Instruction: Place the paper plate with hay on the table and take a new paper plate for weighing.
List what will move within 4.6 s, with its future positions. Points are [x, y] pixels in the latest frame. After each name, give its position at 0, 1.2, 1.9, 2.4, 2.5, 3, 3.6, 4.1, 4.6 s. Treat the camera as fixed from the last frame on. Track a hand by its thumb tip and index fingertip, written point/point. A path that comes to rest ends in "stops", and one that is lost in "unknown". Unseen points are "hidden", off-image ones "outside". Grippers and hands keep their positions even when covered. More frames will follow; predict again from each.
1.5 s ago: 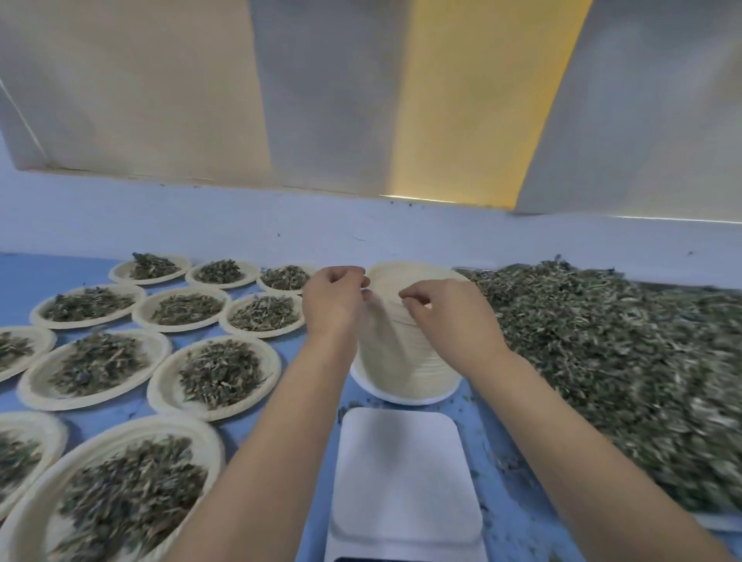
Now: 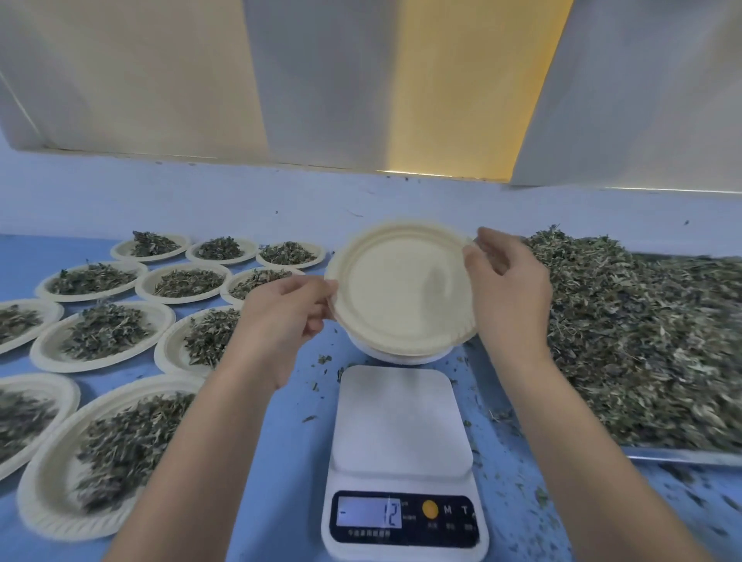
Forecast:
beige paper plate: [405, 289] [397, 412] [406, 414] stops
handful of dried leaves: hidden hidden hidden hidden hidden hidden [540, 346] [549, 309] [445, 270]
left hand: [333, 286]/[336, 290] [331, 365]/[332, 369] [527, 325]/[558, 337] [534, 323]/[562, 332] [522, 315]/[548, 325] [512, 314]/[539, 321] [501, 334]/[517, 331] [469, 309]/[491, 308] [351, 294]/[379, 290]
right hand: [471, 250]/[477, 226] [432, 353]/[436, 352] [566, 400]/[588, 374] [529, 369]/[533, 327] [540, 346]/[545, 318] [516, 357]/[501, 340] [555, 335]/[543, 325] [564, 298]/[559, 282] [462, 264]/[429, 251]

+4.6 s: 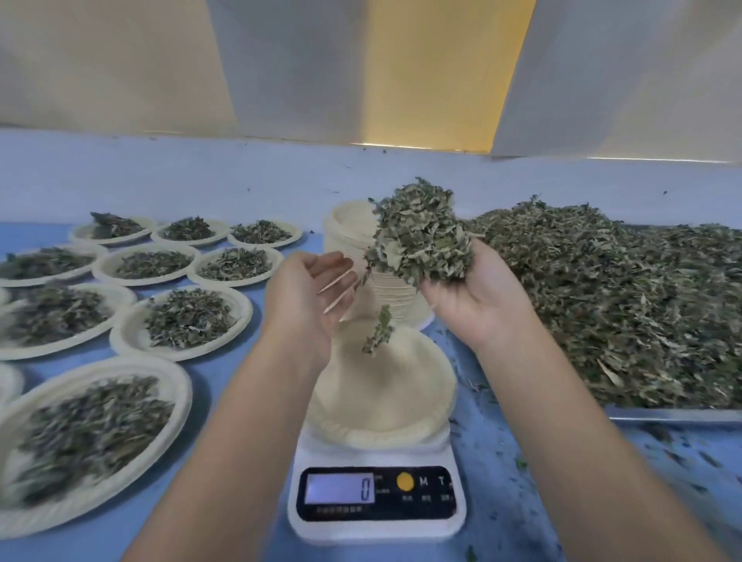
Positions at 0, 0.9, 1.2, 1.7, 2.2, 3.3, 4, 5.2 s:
handful of dried leaves: [419, 234] [373, 374] [366, 370] [382, 371] [382, 371] [382, 371] [382, 371] [367, 373]
left hand: [318, 262]/[348, 256] [295, 262]/[311, 248] [294, 266]/[313, 253] [331, 270]/[355, 263] [345, 263]/[372, 263] [402, 245]/[433, 247] [490, 262]/[517, 263] [306, 313]/[321, 306]
right hand: [436, 225]/[401, 212] [350, 333]/[329, 323] [357, 314]/[332, 312] [384, 264]/[365, 250] [376, 266]/[353, 255] [514, 247]/[496, 259] [529, 288]/[518, 282] [425, 311]/[404, 310]

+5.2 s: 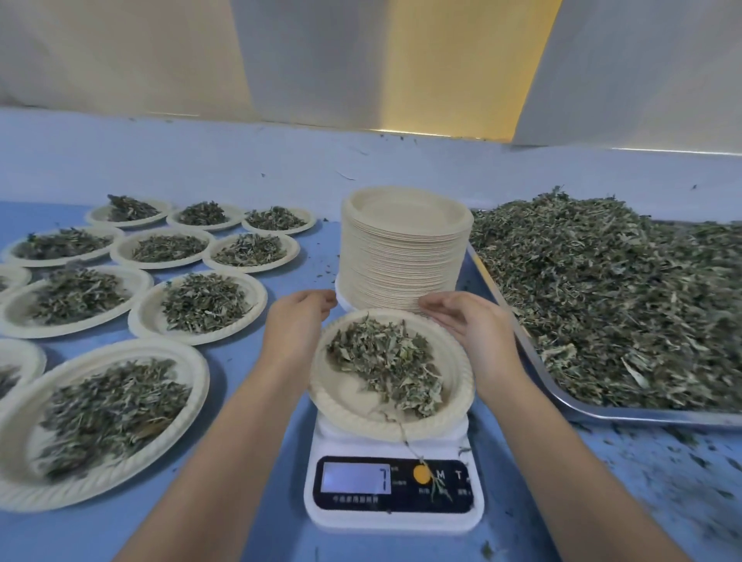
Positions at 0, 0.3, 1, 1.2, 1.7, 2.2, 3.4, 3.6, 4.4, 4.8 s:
beige paper plate: [391, 373] [376, 356] [164, 254] [156, 253] [159, 256] [87, 258] outside outside outside outside
handful of dried leaves: [386, 364] [371, 345] [135, 237] [126, 235] [113, 230] [17, 235] outside outside outside hidden
left hand: [323, 302]/[338, 295] [321, 296]/[325, 284] [98, 250]/[89, 231] [83, 246]/[69, 231] [95, 237]/[74, 221] outside outside outside outside [252, 213]/[270, 199]
right hand: [443, 303]/[423, 301] [432, 284]/[411, 280] [223, 260]/[228, 259] [205, 262]/[216, 269] [193, 253]/[192, 264] [173, 226]/[178, 226] outside outside [10, 255]/outside [278, 194]/[265, 194]

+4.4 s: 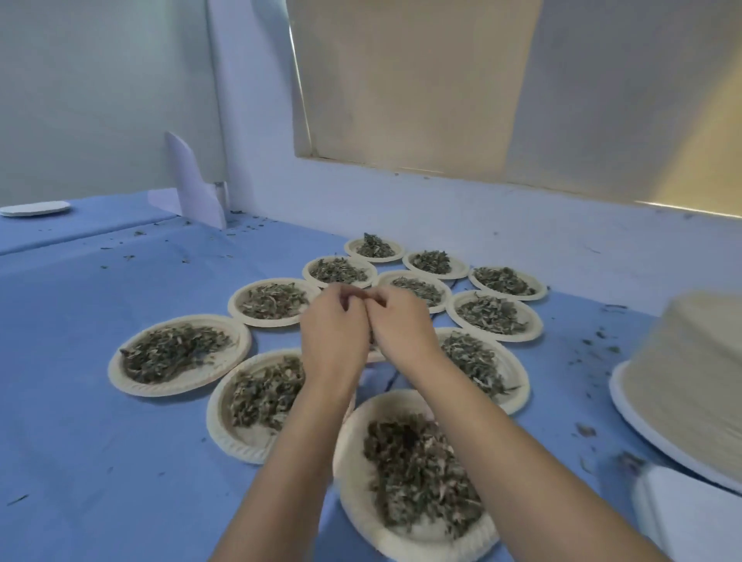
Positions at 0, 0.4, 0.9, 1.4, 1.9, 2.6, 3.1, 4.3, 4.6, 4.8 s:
beige paper plate: [716, 324] [716, 324] [716, 324] outside [740, 308] outside outside outside stops
left hand: [346, 297]/[360, 289] [596, 311]/[620, 300] [656, 343]/[684, 333] [669, 352]/[701, 344] [698, 310]/[708, 338] [727, 380]/outside [699, 494]/[658, 482] outside outside outside
right hand: [368, 299]/[347, 301] [629, 295]/[600, 288] outside/[731, 361] outside outside outside outside outside outside outside

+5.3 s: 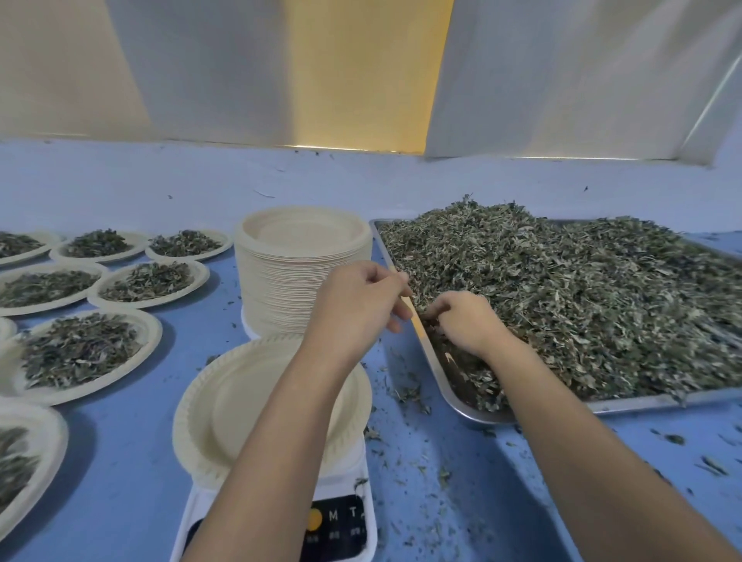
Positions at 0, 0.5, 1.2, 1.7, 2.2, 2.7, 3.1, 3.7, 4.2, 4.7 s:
handful of dried leaves: hidden hidden hidden hidden hidden [434, 308] [456, 297] [339, 241] [280, 364] [267, 399]
left hand: [403, 270]/[411, 296] [395, 262]/[406, 283] [398, 264]/[410, 287] [391, 263]/[401, 285] [386, 265]/[398, 284] [386, 274]/[403, 284] [372, 289]/[391, 288] [215, 256]/[234, 244] [136, 257]/[162, 242] [149, 262]/[170, 245]
right hand: [451, 317]/[425, 319] [419, 316]/[417, 297] [431, 314]/[434, 310] [434, 295]/[432, 296] [419, 316]/[415, 303] [440, 301]/[437, 294] [469, 285]/[453, 285] [346, 217]/[308, 212] [250, 346]/[229, 334] [224, 337]/[220, 360]

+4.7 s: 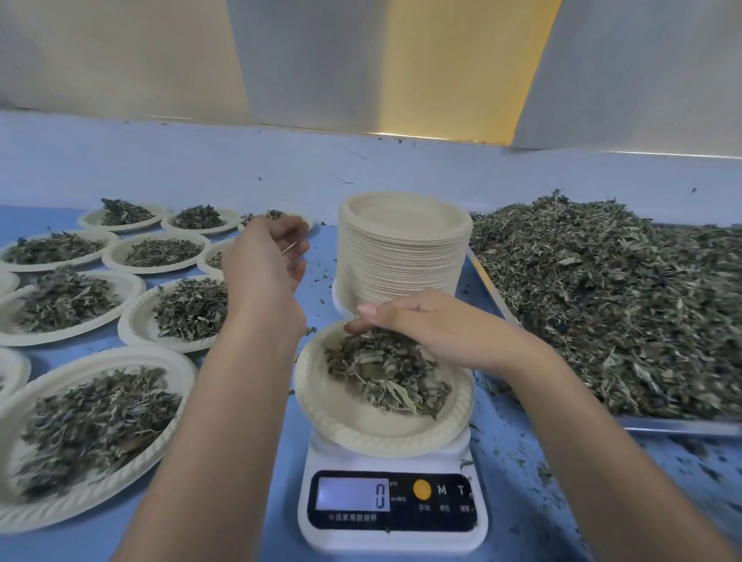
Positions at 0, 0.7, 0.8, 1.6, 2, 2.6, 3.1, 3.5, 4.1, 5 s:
left hand: [280, 233]/[302, 217] [345, 242]/[372, 241] [364, 244]/[389, 250] [322, 241]/[350, 236] [329, 241]/[352, 235] [501, 265]/[525, 265] [513, 270]/[540, 268] [505, 263]/[531, 257] [490, 262]/[516, 255] [503, 285]/[511, 296]
right hand: [355, 307]/[337, 329] [435, 220]/[389, 223] [437, 216]/[392, 217] [355, 309]/[343, 326] [398, 266]/[377, 268] [549, 326]/[539, 344] [538, 349]/[530, 357] [562, 313]/[542, 325] [510, 320]/[493, 303] [555, 275]/[559, 267]

